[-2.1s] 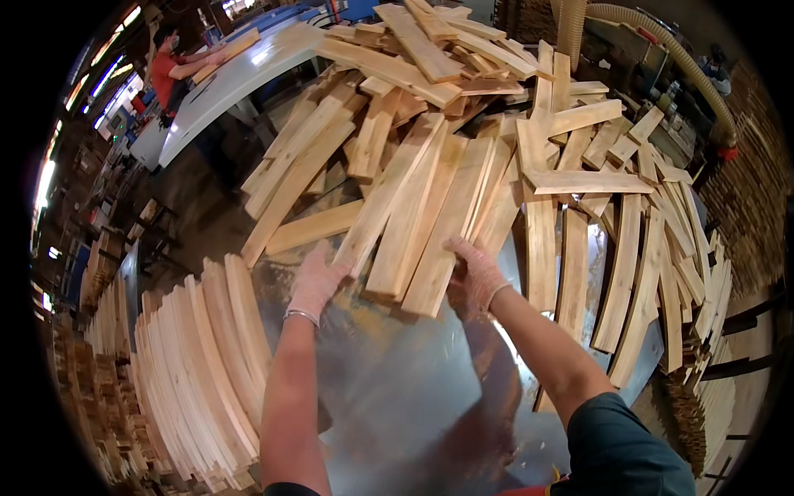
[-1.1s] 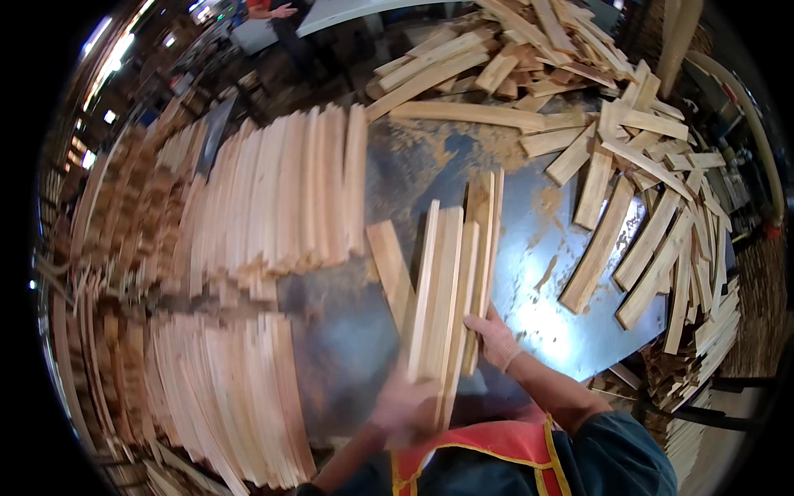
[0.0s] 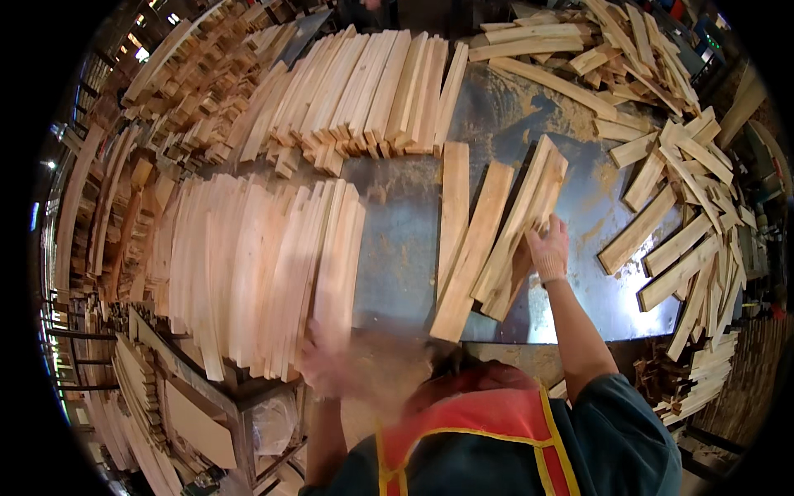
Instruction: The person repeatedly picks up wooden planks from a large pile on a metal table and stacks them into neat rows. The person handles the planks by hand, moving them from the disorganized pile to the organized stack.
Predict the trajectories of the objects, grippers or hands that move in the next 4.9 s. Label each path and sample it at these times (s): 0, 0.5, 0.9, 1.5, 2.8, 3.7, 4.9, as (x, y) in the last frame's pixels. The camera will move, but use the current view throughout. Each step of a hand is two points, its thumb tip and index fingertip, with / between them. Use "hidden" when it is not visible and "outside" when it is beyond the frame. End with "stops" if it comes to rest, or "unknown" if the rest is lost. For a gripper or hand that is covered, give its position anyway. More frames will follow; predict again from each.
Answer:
small bunch of wooden planks: (339, 273) (324, 266) (294, 290) (294, 290) hidden hidden hidden
wooden plank: (531, 236) (536, 245) (390, 268) (215, 286) hidden hidden hidden
wooden plank: (512, 223) (498, 231) (498, 231) (517, 225) hidden hidden hidden
wooden plank: (474, 250) (474, 250) (474, 250) (474, 250) (474, 250) (503, 257) hidden
wooden plank: (454, 223) (454, 223) (454, 223) (454, 223) (454, 223) (460, 241) hidden
wooden plank: hidden hidden hidden hidden hidden (421, 236) (501, 222)
left hand: (337, 351)/(305, 318) (337, 331)/(303, 306) (334, 321)/(313, 290) (216, 319)/(191, 306) (359, 304)/(334, 271) (435, 318)/(431, 300) (511, 299)/(503, 281)
right hand: (529, 233)/(550, 218) (536, 250)/(552, 231) (456, 297)/(438, 272) (459, 243)/(471, 218) (506, 249)/(511, 235) (470, 329)/(491, 294) (652, 274)/(652, 279)

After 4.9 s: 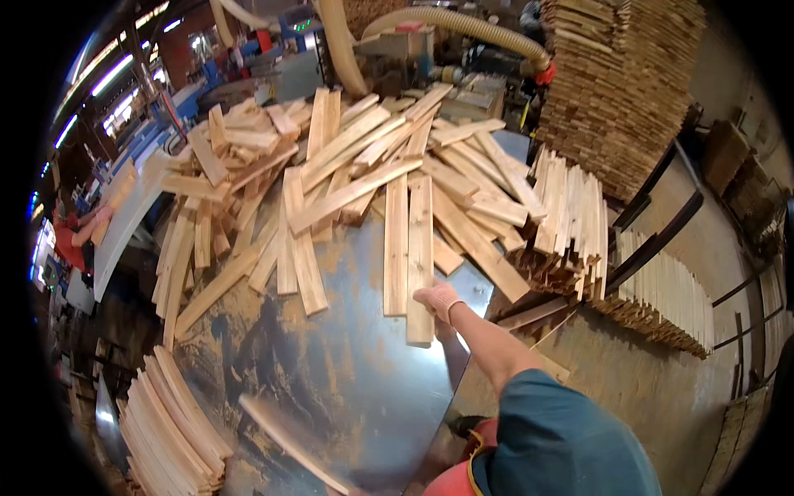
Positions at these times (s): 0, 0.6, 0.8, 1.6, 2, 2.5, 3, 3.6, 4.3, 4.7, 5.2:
wooden plank: (293, 449) (331, 444) (321, 476) outside outside hidden outside hidden hidden hidden hidden
knotty wooden plank: (421, 260) (345, 427) (331, 469) outside hidden hidden hidden hidden hidden hidden hidden
large bundle of wooden planks: hidden hidden hidden outside outside outside outside outside outside (330, 490) (328, 489)
left hand: (350, 492)/(338, 482) (358, 484)/(342, 474) outside outside outside unknown
right hand: (407, 298)/(418, 290) (383, 459)/(382, 443) (379, 485)/(371, 469) outside outside outside outside outside outside/(215, 495) (330, 474)/(304, 459) (327, 475)/(333, 457)

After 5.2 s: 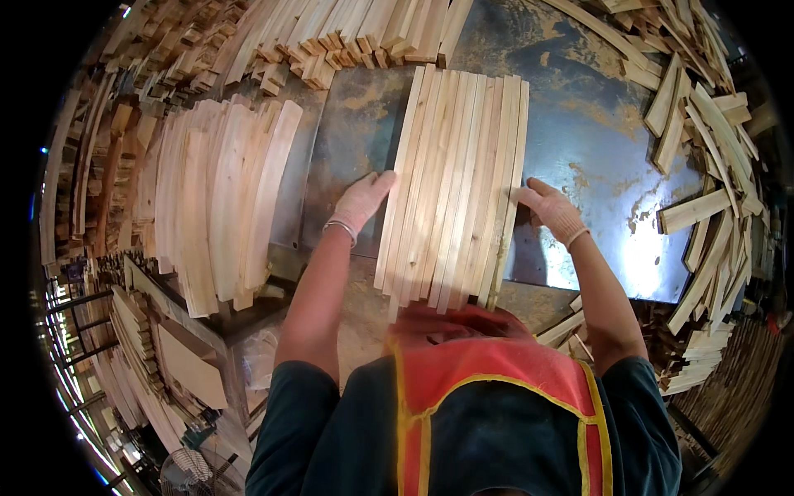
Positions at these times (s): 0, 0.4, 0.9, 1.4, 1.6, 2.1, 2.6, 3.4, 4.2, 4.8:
large bundle of wooden planks: (455, 188) (458, 191) (471, 183) (471, 183) (469, 185) (460, 187) (460, 181) (467, 180) (479, 172) (377, 37)
wooden plank: (506, 192) (510, 188) (401, 144) (187, 176) (184, 200) (193, 197) (193, 197) hidden hidden hidden
wooden plank: hidden hidden hidden hidden hidden (433, 200) (450, 174) (203, 180) (198, 178) hidden
left hand: (398, 180)/(386, 181) (421, 186)/(388, 183) (402, 202)/(393, 155) (215, 224)/(197, 217) (207, 239)/(182, 219) (441, 335)/(447, 320) (421, 287)/(432, 266) (208, 235)/(190, 215) (451, 228)/(409, 197) (343, 38)/(331, 39)
right hand: (516, 193)/(522, 191) (501, 194)/(515, 192) (517, 202)/(513, 176) (554, 196)/(567, 168) (526, 219)/(541, 203) (481, 212)/(506, 199) (480, 215)/(501, 201) (487, 214)/(506, 206) (496, 213)/(502, 220) (384, 25)/(410, 39)

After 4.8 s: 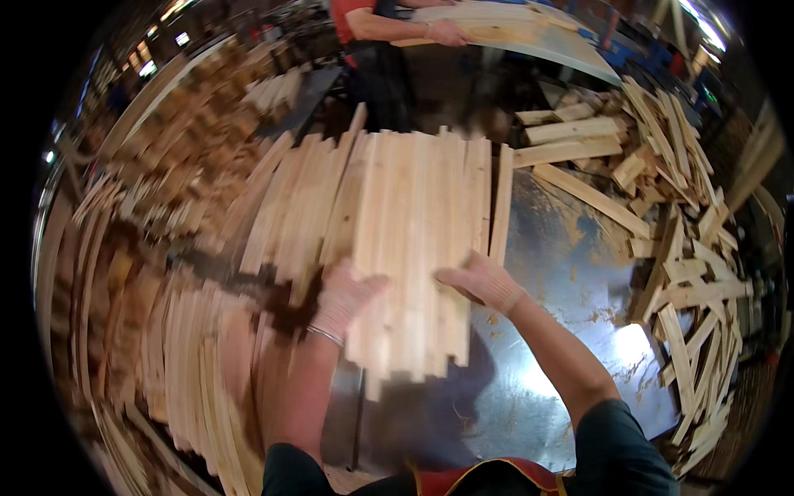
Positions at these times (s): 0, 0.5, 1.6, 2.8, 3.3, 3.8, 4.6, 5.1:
large bundle of wooden planks: (413, 254) (425, 213) (407, 208) stops
wooden plank: (661, 267) (661, 267) (633, 378) (585, 403) (572, 416) (334, 466) hidden hidden
wooden plank: (680, 360) (680, 360) (666, 375) (548, 395) (554, 401) (338, 446) hidden hidden
wooden plank: hidden hidden (637, 260) (634, 309) (653, 269) (567, 397) (695, 320) hidden
wooden plank: hidden hidden hidden hidden hidden hidden (695, 320) (664, 336)
left hand: (394, 279)/(373, 265) (351, 263)/(332, 236) (544, 407)/(531, 384) (500, 432)/(477, 423) (505, 430)/(486, 425) (324, 442)/(296, 428) (327, 450)/(308, 436) (530, 433)/(517, 401)
right hand: (445, 279)/(469, 292) (492, 292)/(502, 269) (645, 381)/(652, 359) (622, 330)/(630, 301) (652, 332)/(663, 291) (582, 375)/(573, 378) (638, 370)/(642, 358) (656, 339)/(655, 331)

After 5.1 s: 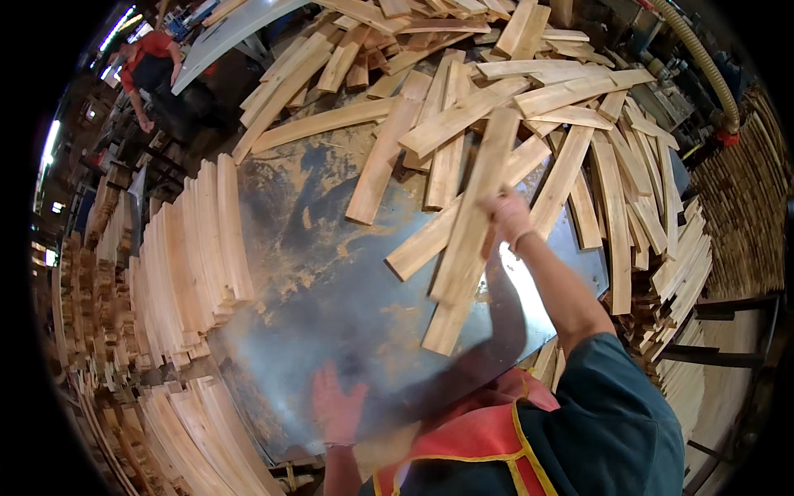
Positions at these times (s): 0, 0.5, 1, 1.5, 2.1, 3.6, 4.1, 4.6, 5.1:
wooden plank: (476, 205) (424, 266) (312, 364) (290, 395) (282, 368) (259, 408) hidden hidden hidden
wooden plank: (561, 180) (550, 181) (361, 341) (315, 363) (310, 353) (279, 393) hidden hidden hidden
wooden plank: hidden (341, 254) (341, 254) (341, 254) (341, 254) (341, 254) (402, 243) (408, 237) (310, 366)
wooden plank: hidden hidden hidden hidden hidden hidden (515, 136) (501, 164) (362, 299)
left hand: (362, 386)/(324, 362) (425, 354)/(418, 328) (369, 413)/(351, 391) (344, 414)/(319, 403) (330, 413)/(315, 407) (312, 420)/(296, 415) (291, 408)/(254, 400) (387, 334)/(355, 301) (361, 443)/(348, 419)
right hand: (485, 208)/(489, 196) (550, 194)/(546, 188) (383, 384)/(379, 368) (331, 412)/(327, 395) (463, 181)/(454, 141) (301, 420)/(299, 392) (420, 240)/(410, 233) (488, 188)/(467, 171) (377, 343)/(383, 324)

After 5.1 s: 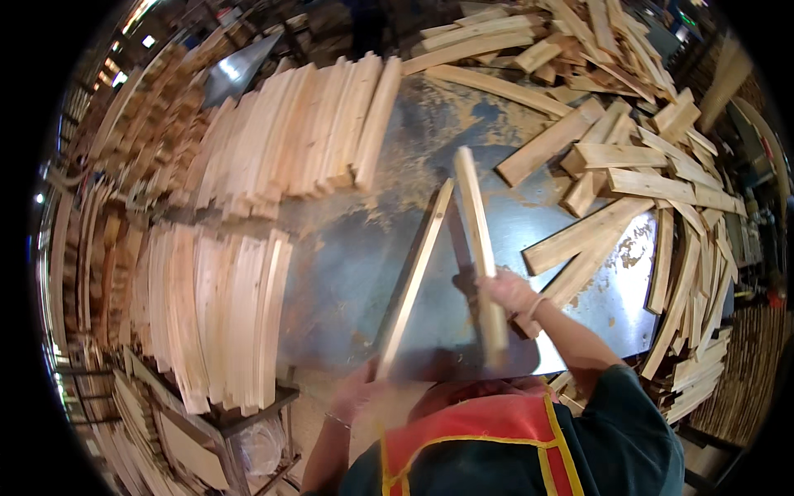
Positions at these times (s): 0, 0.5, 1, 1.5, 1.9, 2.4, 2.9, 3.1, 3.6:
wooden plank: (573, 279) (573, 279) (573, 279) (573, 279) (516, 298) (438, 320) (425, 294) (425, 297) (337, 290)
wooden plank: (583, 234) (583, 234) (583, 234) (589, 237) (554, 274) (410, 308) (429, 311) (418, 309) (331, 301)
wooden plank: (416, 279) (327, 303) hidden hidden hidden hidden hidden hidden hidden
wooden plank: (479, 248) (609, 201) (609, 201) (609, 189) (592, 215) (469, 287) (437, 288) (433, 292) (346, 284)
wooden plank: hidden (613, 156) (613, 156) (613, 156) (613, 156) (613, 156) (613, 156) (613, 156) (512, 217)
left hand: (395, 382)/(389, 353) (314, 358)/(301, 350) (407, 338)/(385, 298) (532, 293)/(532, 247) (492, 332)/(496, 293) (388, 419)/(390, 396) (424, 353)/(411, 327) (412, 343)/(389, 319) (345, 346)/(307, 321)
right hand: (474, 292)/(478, 281) (485, 282)/(484, 256) (582, 233)/(590, 203) (627, 244)/(636, 213) (590, 259)/(598, 235) (454, 334)/(461, 308) (446, 323)/(444, 318) (434, 327)/(428, 319) (496, 247)/(476, 220)

